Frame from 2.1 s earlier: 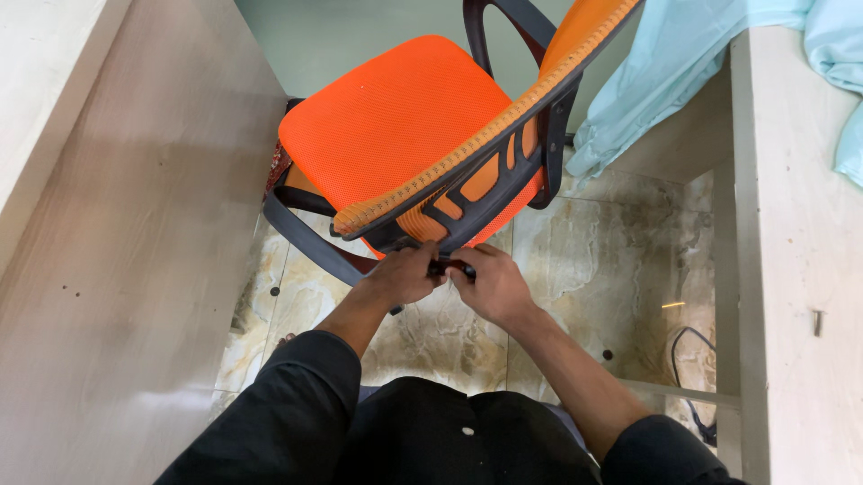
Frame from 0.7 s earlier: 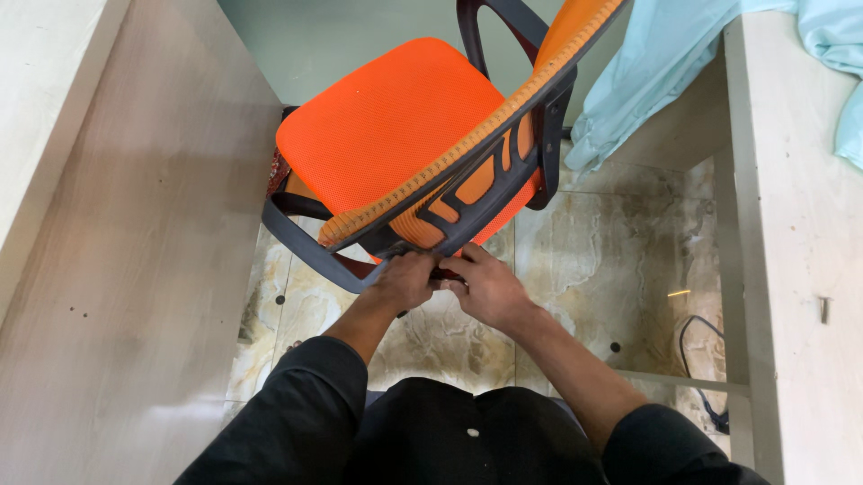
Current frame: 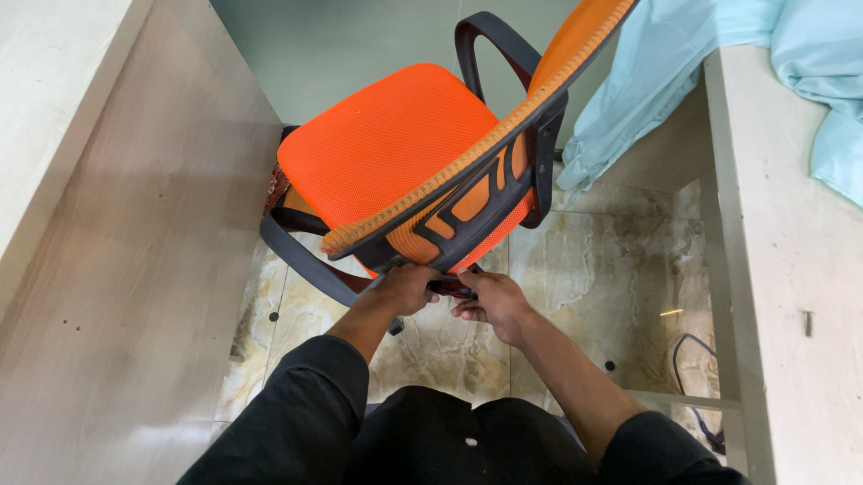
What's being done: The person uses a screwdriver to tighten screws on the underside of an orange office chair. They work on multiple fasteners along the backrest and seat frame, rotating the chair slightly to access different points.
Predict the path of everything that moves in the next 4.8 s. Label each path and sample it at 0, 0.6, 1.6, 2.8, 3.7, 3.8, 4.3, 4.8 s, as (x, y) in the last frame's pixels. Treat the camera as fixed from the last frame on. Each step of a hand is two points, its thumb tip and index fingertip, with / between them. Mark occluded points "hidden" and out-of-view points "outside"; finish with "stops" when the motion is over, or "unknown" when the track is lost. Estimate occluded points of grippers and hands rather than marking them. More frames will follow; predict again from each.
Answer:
right hand: (462, 267)/(455, 286) (457, 267)/(456, 289) (469, 258)/(461, 286) (464, 275)/(462, 290) (460, 297)/(457, 274) (459, 301)/(455, 278) (450, 290)/(448, 276) (444, 285)/(446, 268)

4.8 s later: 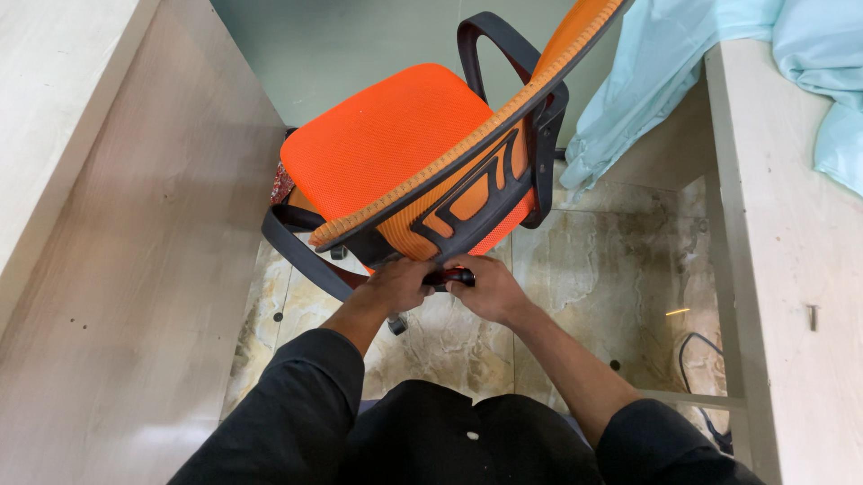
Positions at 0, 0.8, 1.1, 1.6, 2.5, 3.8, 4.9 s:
right hand: (443, 281)/(445, 264) (446, 270)/(449, 264) (449, 272)/(450, 275) (447, 270)/(449, 277) (451, 253)/(449, 275) (430, 271)/(433, 256) (428, 280)/(426, 261)

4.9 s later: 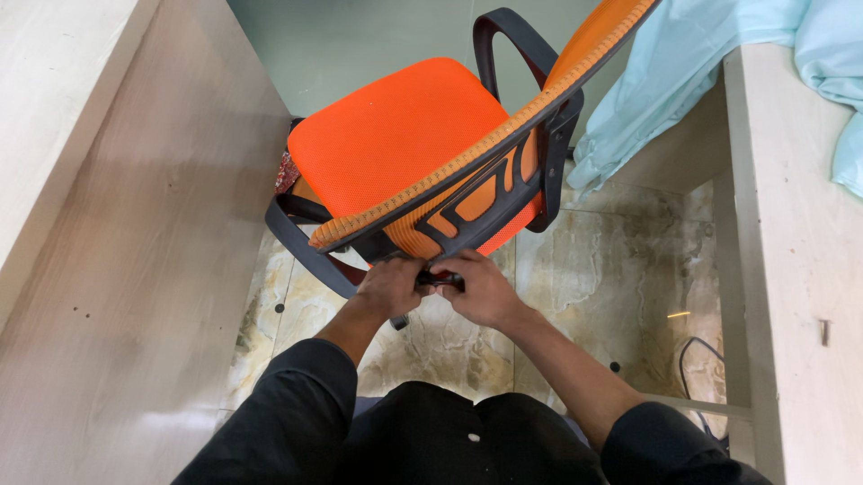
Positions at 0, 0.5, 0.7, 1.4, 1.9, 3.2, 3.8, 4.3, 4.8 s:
right hand: (431, 282)/(430, 263) (444, 280)/(437, 260) (453, 266)/(457, 281) (448, 294)/(431, 282) (441, 293)/(435, 275) (440, 282)/(444, 274) (436, 282)/(434, 256) (435, 284)/(433, 265) (445, 284)/(436, 262)

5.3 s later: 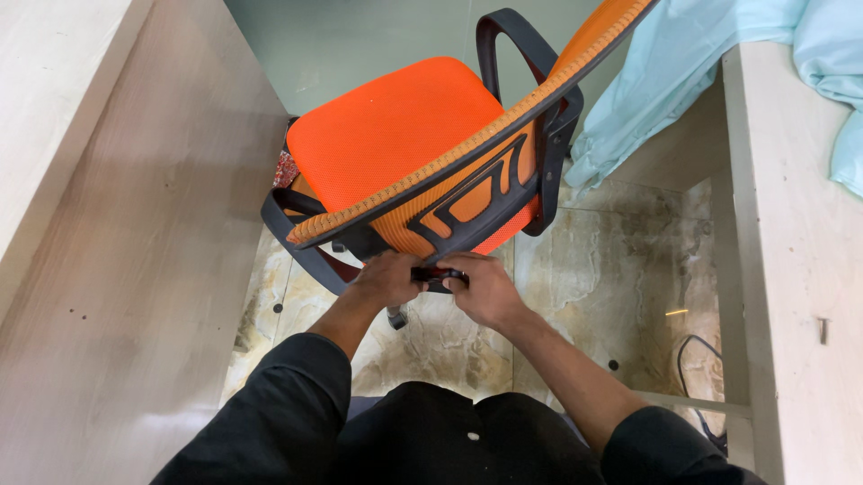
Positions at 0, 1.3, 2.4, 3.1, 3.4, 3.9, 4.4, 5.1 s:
right hand: (443, 277)/(438, 258) (446, 266)/(444, 270) (441, 269)/(440, 265) (441, 278)/(444, 263) (444, 280)/(440, 263) (440, 283)/(442, 269) (440, 285)/(437, 261) (444, 259)/(443, 275)

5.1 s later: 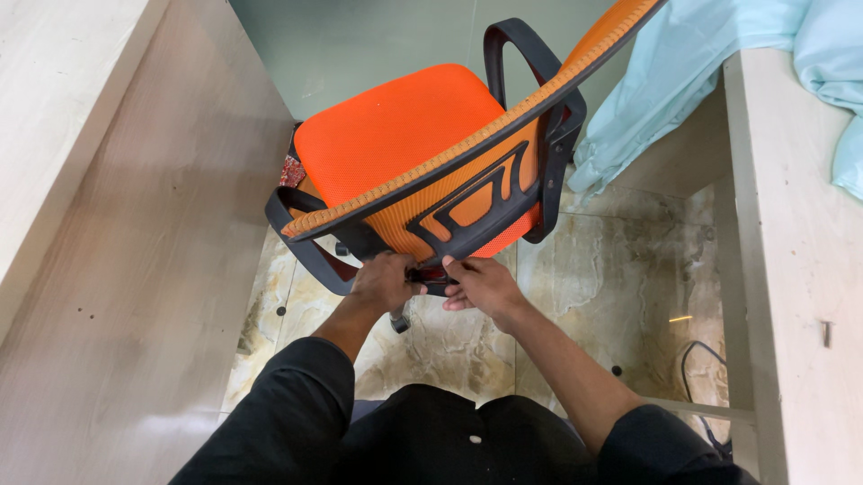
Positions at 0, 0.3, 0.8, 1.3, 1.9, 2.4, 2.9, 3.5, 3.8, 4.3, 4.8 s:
right hand: (446, 261)/(445, 278) (445, 287)/(443, 268) (438, 282)/(434, 264) (442, 286)/(443, 265) (443, 266)/(446, 273) (445, 269)/(445, 272) (444, 268)/(443, 274) (446, 282)/(445, 268) (449, 262)/(446, 271) (443, 273)/(444, 281) (449, 259)/(446, 274)

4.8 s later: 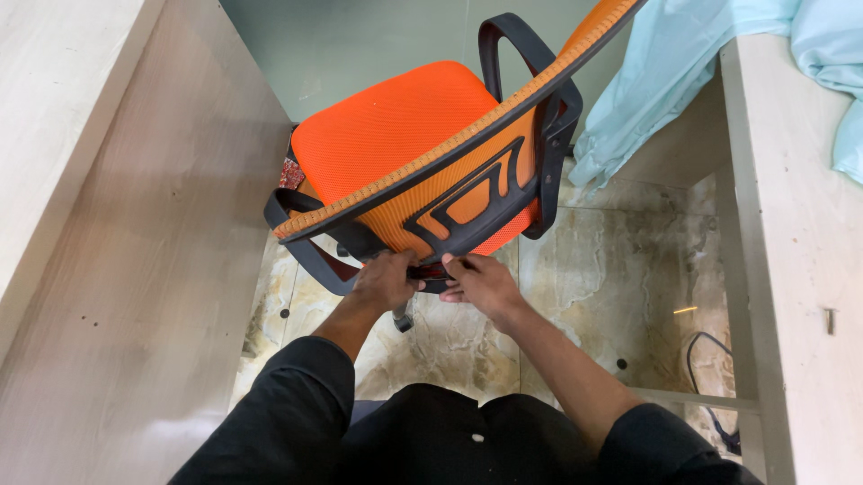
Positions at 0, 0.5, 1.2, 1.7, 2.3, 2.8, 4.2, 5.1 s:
right hand: (447, 256)/(445, 271) (442, 250)/(439, 268) (433, 276)/(430, 264) (430, 286)/(426, 264) (431, 290)/(428, 265) (436, 283)/(435, 262) (438, 287)/(420, 268) (426, 285)/(416, 260)

